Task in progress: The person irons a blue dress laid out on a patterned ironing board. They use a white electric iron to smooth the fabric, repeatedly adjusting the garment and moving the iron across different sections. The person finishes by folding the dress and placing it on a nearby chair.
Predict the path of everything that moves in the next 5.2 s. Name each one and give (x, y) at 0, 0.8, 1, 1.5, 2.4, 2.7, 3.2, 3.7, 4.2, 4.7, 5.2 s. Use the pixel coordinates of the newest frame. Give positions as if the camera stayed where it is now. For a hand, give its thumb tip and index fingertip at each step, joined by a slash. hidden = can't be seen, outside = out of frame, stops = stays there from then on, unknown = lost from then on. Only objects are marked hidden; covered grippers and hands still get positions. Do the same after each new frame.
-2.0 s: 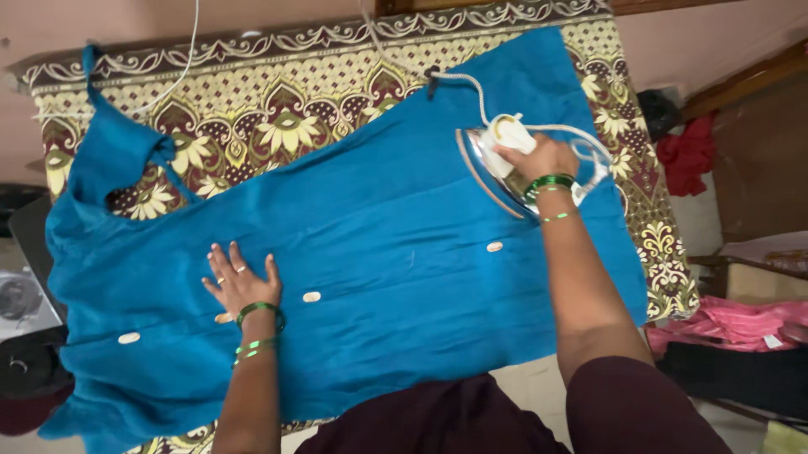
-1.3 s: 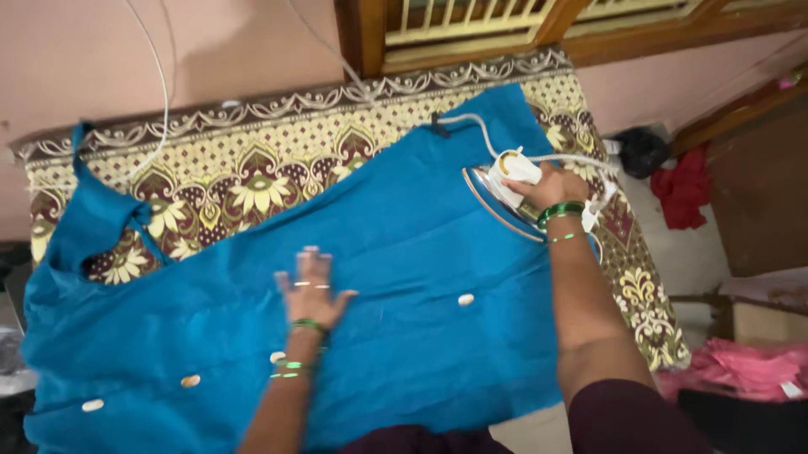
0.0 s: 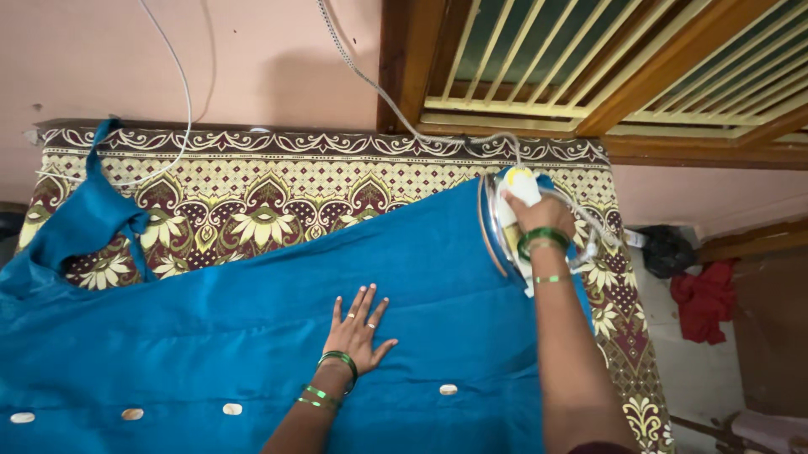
white electric iron: (518, 224) (460, 217) (442, 238) (403, 248) (578, 232) (590, 286) (585, 288) (583, 192) (591, 242) (619, 297) (584, 239)
left hand: (395, 341)/(384, 298) (393, 341)/(382, 297) (395, 340)/(380, 299) (389, 330)/(373, 308) (388, 337)/(376, 306) stops
right hand: (502, 197)/(527, 206) (441, 189)/(475, 204) (420, 212)/(452, 223) (374, 231)/(409, 229) (564, 205)/(604, 211) (574, 267)/(609, 271) (570, 269)/(610, 278) (565, 171)/(607, 177) (577, 232)/(608, 220) (604, 293)/(634, 279) (571, 235)/(603, 222)

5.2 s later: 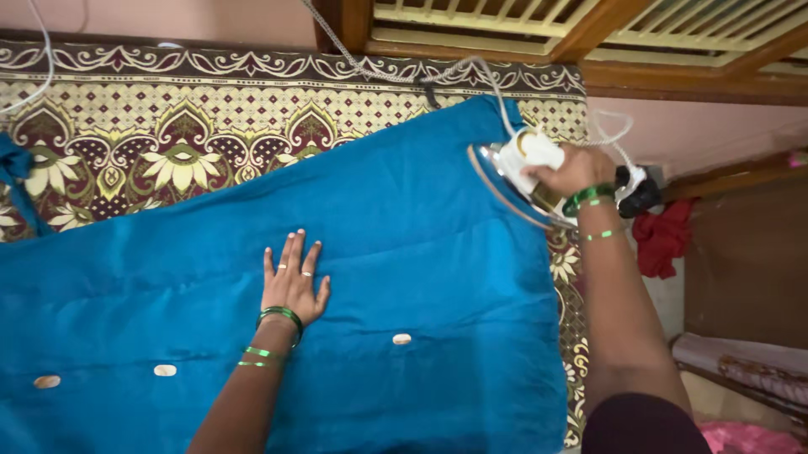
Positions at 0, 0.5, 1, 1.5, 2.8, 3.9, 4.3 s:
white electric iron: (537, 177) (536, 129) (472, 203) (413, 214) (363, 165) (221, 224) (377, 236)
left hand: (326, 278)/(316, 241) (324, 278)/(314, 241) (318, 282)/(307, 243) (212, 271)/(175, 240) (33, 296)/outside (16, 297)/outside (15, 297)/outside
right hand: (524, 172)/(557, 158) (523, 120)/(566, 112) (481, 209)/(488, 190) (420, 202)/(424, 184) (364, 150)/(370, 148) (225, 214)/(220, 204) (387, 233)/(393, 221)

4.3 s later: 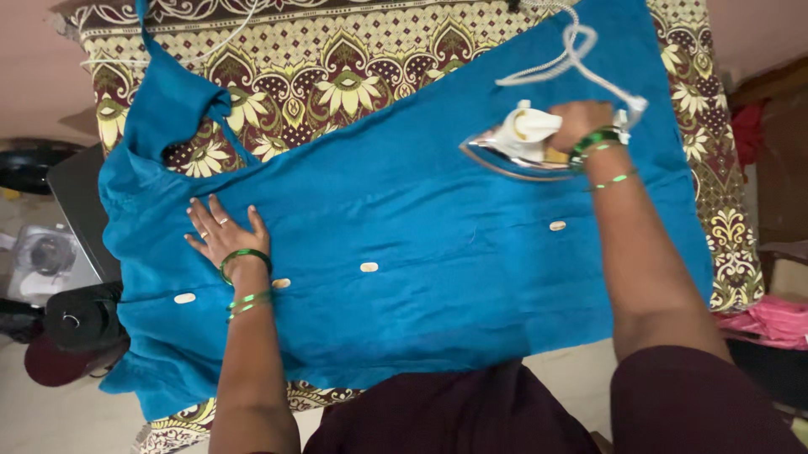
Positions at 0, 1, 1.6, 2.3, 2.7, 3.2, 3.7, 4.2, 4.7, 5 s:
white electric iron: (537, 143) (414, 219) (441, 229) (539, 332) (677, 301) (604, 312) (639, 295) (685, 262) (607, 317) (520, 343)
blue buttoned dress: (410, 227) (410, 227) (410, 227) (410, 227) (410, 227) (410, 227) (421, 234) (429, 247) (433, 257) (433, 257)
left hand: (252, 208)/(209, 196) (255, 222)/(227, 205) (315, 281)/(285, 252) (298, 290)/(272, 268) (437, 339)/(416, 300) (447, 340)/(438, 317) (480, 261)/(477, 257) (439, 279)/(443, 274) (384, 350)/(363, 323) (381, 389)/(354, 351)
right hand: (550, 137)/(552, 126) (398, 222)/(402, 206) (441, 227)/(443, 210) (553, 330)/(547, 314) (688, 287)/(697, 281) (615, 304)/(610, 290) (653, 277)/(654, 272) (697, 253)/(710, 236) (619, 304)/(623, 293) (526, 331)/(526, 319)

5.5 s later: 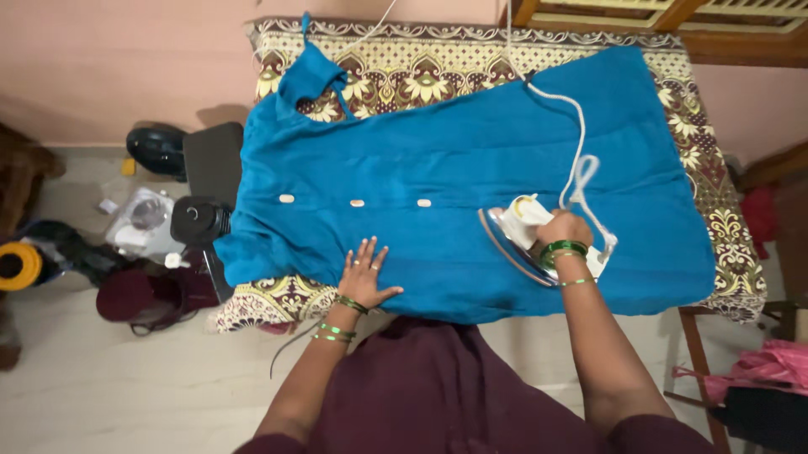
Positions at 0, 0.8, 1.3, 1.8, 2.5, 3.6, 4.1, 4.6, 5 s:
white electric iron: (535, 237) (489, 220) (546, 209) (550, 216) (540, 216) (684, 209) (689, 222) (623, 256) (530, 257)
left hand: (403, 292)/(384, 246) (394, 275)/(386, 243) (400, 263)/(387, 237) (415, 250)/(399, 220) (416, 245)/(402, 219) (402, 243)/(391, 220) (399, 242)/(384, 221) (392, 243)/(376, 217) (307, 222)/(274, 203)
right hand: (537, 227)/(548, 219) (476, 200)/(506, 203) (537, 182)/(566, 191) (537, 195)/(563, 197) (525, 206)/(548, 205) (678, 186)/(707, 203) (678, 190)/(712, 201) (607, 241)/(639, 242) (515, 252)/(544, 242)

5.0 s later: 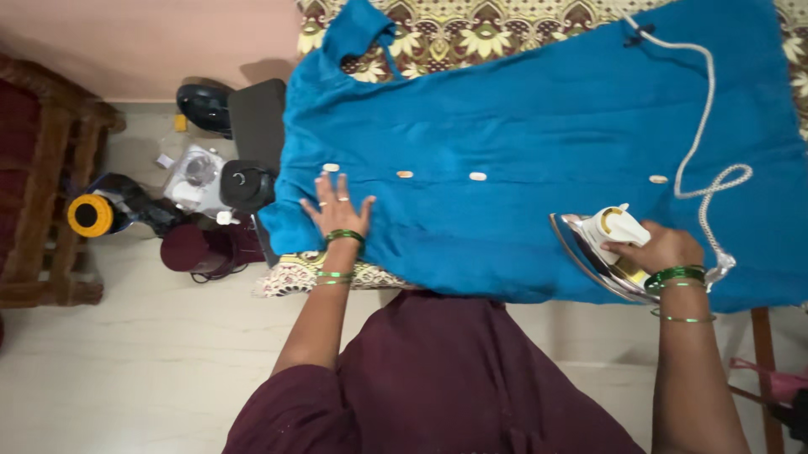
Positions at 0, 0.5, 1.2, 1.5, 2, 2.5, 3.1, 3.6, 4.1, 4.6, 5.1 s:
white electric iron: (619, 252) (528, 220) (481, 210) (541, 223) (616, 212) (579, 178) (594, 82) (548, 73) (436, 70) (395, 67) (392, 67)
blue buttoned dress: (524, 154) (534, 154) (541, 153) (541, 153) (541, 153) (541, 153) (541, 153) (537, 121) (531, 104) (513, 102) (539, 149)
left hand: (374, 198)/(340, 176) (295, 215)/(286, 215) (393, 211)/(381, 185) (421, 223)/(406, 188) (427, 216)/(410, 189) (450, 198)/(435, 165) (379, 87)/(385, 70) (357, 54)/(353, 60) (335, 30)/(334, 34) outside (334, 96)/(324, 108)
right hand: (603, 246)/(637, 235) (515, 222)/(544, 207) (463, 207)/(494, 194) (528, 223)/(558, 212) (600, 203)/(635, 201) (567, 168)/(601, 173) (579, 67)/(612, 64) (537, 76)/(554, 59) (424, 75)/(434, 51) (377, 67)/(398, 55) (375, 68)/(400, 56)

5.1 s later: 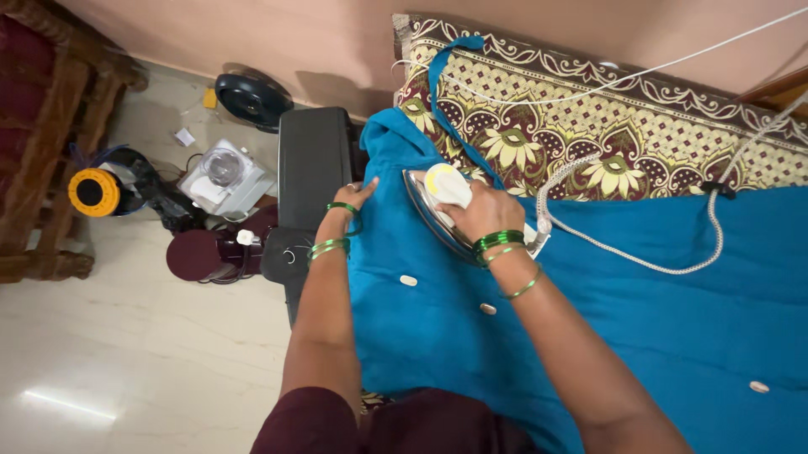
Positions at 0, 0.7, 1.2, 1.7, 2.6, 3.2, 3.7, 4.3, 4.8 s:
white electric iron: (460, 209) (408, 207) (387, 201) (431, 240) (520, 309) (560, 303) (687, 344) (641, 406) (547, 425)
left hand: (376, 181)/(361, 182) (345, 161)/(337, 160) (320, 155)/(321, 156) (334, 163)/(328, 162) (412, 308)/(393, 268) (409, 312)/(387, 273) (402, 311)/(375, 275) (413, 334)/(385, 283) (409, 353)/(390, 305)
right hand: (439, 207)/(474, 195) (388, 207)/(416, 194) (365, 201)/(392, 188) (418, 243)/(429, 220) (519, 313)/(522, 288) (558, 307)/(568, 290) (677, 338)/(704, 326) (641, 391)/(667, 390) (540, 399)/(570, 408)

